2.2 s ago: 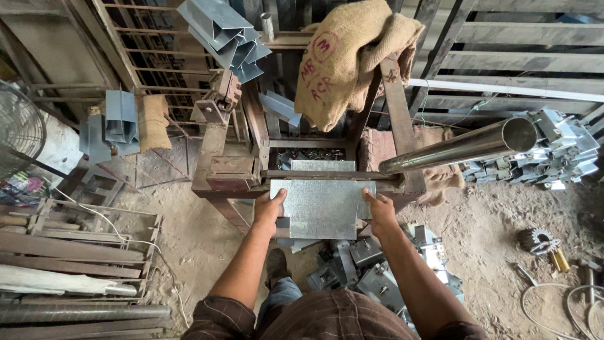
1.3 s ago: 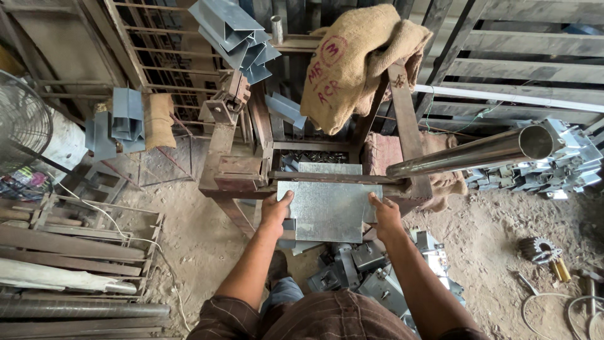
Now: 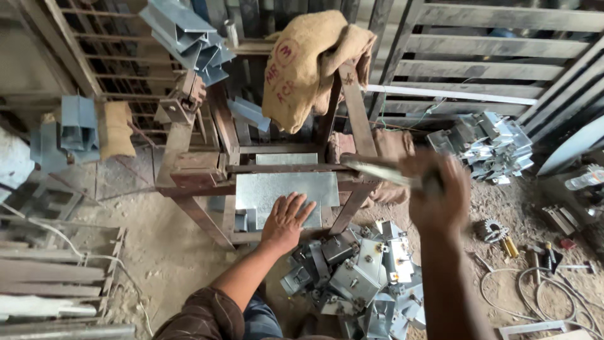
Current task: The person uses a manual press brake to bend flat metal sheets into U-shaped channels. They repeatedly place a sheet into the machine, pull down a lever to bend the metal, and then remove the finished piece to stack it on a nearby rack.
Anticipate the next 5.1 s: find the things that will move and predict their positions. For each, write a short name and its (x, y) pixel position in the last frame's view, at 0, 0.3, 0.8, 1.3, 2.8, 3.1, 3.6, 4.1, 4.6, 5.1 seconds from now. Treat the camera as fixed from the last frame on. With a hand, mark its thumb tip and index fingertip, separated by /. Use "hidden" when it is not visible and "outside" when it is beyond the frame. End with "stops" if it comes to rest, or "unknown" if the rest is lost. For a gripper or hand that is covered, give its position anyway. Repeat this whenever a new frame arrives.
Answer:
notched galvanized metal sheet: (287, 189) (288, 192) (289, 190) (289, 191) (293, 166) (295, 168) (301, 177) (317, 212) (292, 184) (291, 184)
steel pipe lever: (392, 172) (375, 223) (363, 205) (356, 222) (369, 89) (364, 84) stops
left hand: (297, 225)/(313, 201) (293, 222)/(312, 203) (299, 217)/(314, 199) (300, 219)/(313, 199) (317, 150)/(300, 138) (317, 151)/(300, 139) (313, 165)/(298, 148) (307, 209)/(284, 185) (263, 210)/(251, 188) (294, 208)/(302, 211)
right hand: (436, 164)/(416, 175) (375, 295)/(382, 290) (355, 275)/(344, 276) (339, 293)/(337, 279) (335, 173)/(359, 151) (335, 169)/(354, 161) (333, 187)/(336, 191) (336, 233)/(342, 233) (316, 218)/(307, 208) (306, 230)/(303, 222)

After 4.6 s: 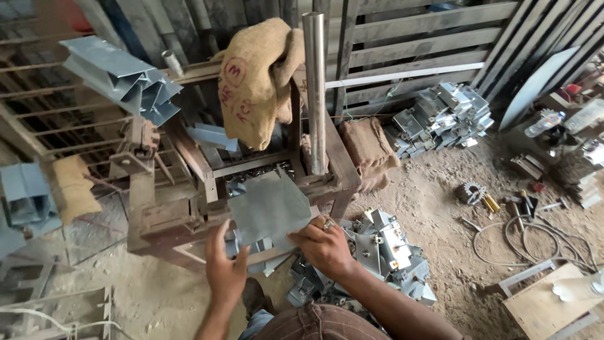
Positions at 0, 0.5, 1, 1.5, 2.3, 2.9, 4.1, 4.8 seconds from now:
notched galvanized metal sheet: (270, 212) (269, 210) (268, 216) (274, 216) (270, 217) (287, 201) (283, 200) (278, 196)
left hand: (246, 244)/(229, 224) (278, 233)/(287, 232) (275, 239)/(281, 237) (270, 274)/(266, 262) (282, 205)/(277, 211) (287, 194)/(282, 188) (294, 178)/(286, 177) (266, 187)/(272, 176)
right hand: (302, 242)/(291, 235) (295, 256)/(290, 250) (312, 245)/(315, 229) (312, 228)/(302, 226) (346, 214)/(308, 219) (308, 207)/(298, 207) (295, 198)/(282, 203) (260, 227)/(286, 187)

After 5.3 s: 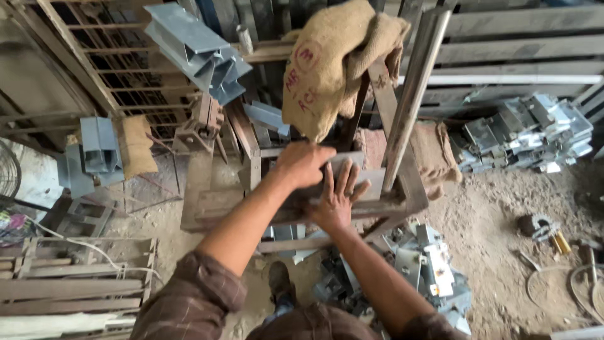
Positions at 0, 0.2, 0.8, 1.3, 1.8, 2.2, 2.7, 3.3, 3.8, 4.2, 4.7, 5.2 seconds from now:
notched galvanized metal sheet: (323, 179) (325, 181) (326, 215) (325, 219) (323, 224) (322, 218) (330, 187) (326, 186) (329, 195) (336, 194) (328, 212) (310, 216)
steel pipe lever: (413, 102) (413, 102) (437, 289) (415, 281) (419, 274) (434, 275) (409, 102) stops
left hand: (316, 168)/(329, 157) (320, 167)/(331, 159) (328, 238)/(340, 214) (354, 268)/(362, 222) (344, 252)/(362, 223) (345, 238)/(366, 224) (355, 181)/(341, 167) (353, 175)/(335, 156) (347, 190)/(331, 164) (340, 199)/(331, 167) (297, 229)/(296, 223) (298, 259)/(304, 258)
right hand: (305, 210)/(331, 167) (307, 209)/(332, 165) (507, 316)/(435, 287) (437, 314)/(407, 302) (450, 315)/(414, 308) (530, 311)/(489, 279) (476, 184)/(445, 153) (366, 192)/(376, 182) (374, 205)/(380, 207) (366, 213)/(369, 222) (367, 244)/(351, 243) (334, 267)/(322, 252)

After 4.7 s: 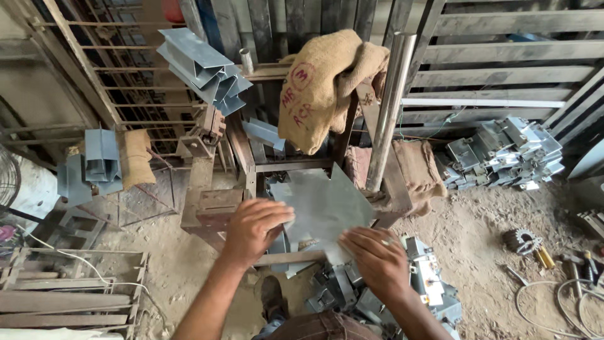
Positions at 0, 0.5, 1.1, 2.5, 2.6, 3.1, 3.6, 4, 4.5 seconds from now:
notched galvanized metal sheet: (323, 210) (306, 218) (302, 218) (326, 242) (325, 240) (327, 241) (334, 245) stops
left hand: (294, 222)/(294, 218) (294, 259)/(300, 260) (306, 255)/(308, 256) (279, 244)/(282, 246) (278, 240)/(282, 243) (280, 239)/(287, 249) (294, 254)/(298, 260) (299, 251)/(300, 261) (292, 244)/(291, 254)
right hand: (358, 240)/(344, 239) (327, 265)/(317, 250) (345, 277)/(344, 271) (373, 237)/(359, 234) (372, 233)/(358, 231) (380, 233)/(365, 223) (390, 228)/(372, 221) (390, 223)/(372, 216) (391, 228)/(375, 223)

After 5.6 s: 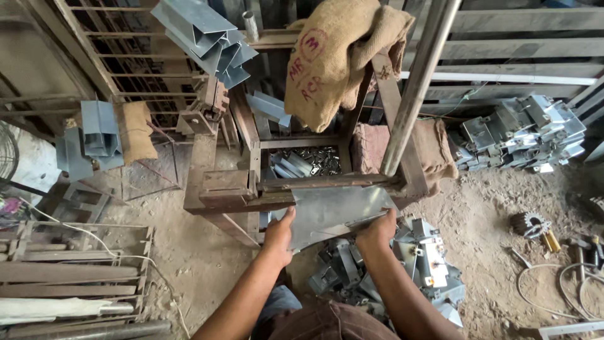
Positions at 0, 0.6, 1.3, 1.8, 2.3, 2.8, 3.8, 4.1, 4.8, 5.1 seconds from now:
notched galvanized metal sheet: (335, 213) (336, 212) (332, 211) (330, 208) (329, 208) (330, 207) (330, 203) stops
left hand: (291, 209)/(288, 215) (296, 202)/(297, 208) (293, 213)/(293, 212) (293, 209)/(292, 204) (291, 210)/(292, 206) (290, 208)/(292, 206) (290, 204)/(291, 200) stops
right hand: (389, 204)/(379, 195) (391, 208)/(381, 203) (379, 221)/(360, 212) (385, 205)/(375, 206) (377, 200)/(374, 205) (376, 201)/(373, 204) (375, 198)/(378, 199) (375, 199)/(384, 202) (374, 199)/(375, 200) (375, 199)/(372, 200)

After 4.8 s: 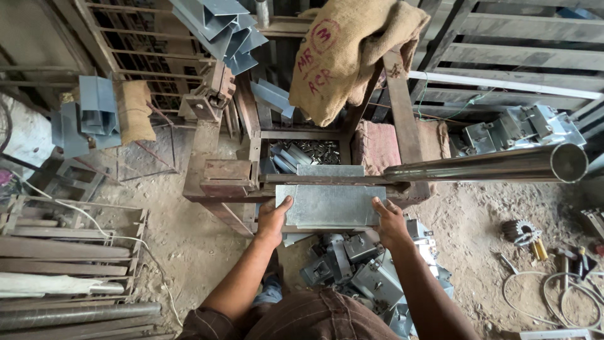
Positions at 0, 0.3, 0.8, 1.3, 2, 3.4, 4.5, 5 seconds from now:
notched galvanized metal sheet: (330, 199) (330, 200) (332, 199) (335, 201) (329, 198) (339, 192) (347, 162) (341, 194)
steel pipe lever: (478, 168) (478, 168) (478, 168) (488, 175) (434, 262) (466, 245) (431, 84) (431, 84)
left hand: (290, 199)/(292, 195) (291, 200)/(291, 194) (280, 202)/(281, 214) (370, 238)/(359, 215) (363, 219)/(350, 208) (367, 211)/(364, 185) (369, 177)/(358, 142) (355, 208)/(363, 178)
right hand: (375, 199)/(375, 201) (376, 199)/(372, 201) (389, 202)/(385, 204) outside/(550, 160) outside (489, 294)/(493, 257) (377, 178)/(394, 167) (372, 225)/(375, 223)

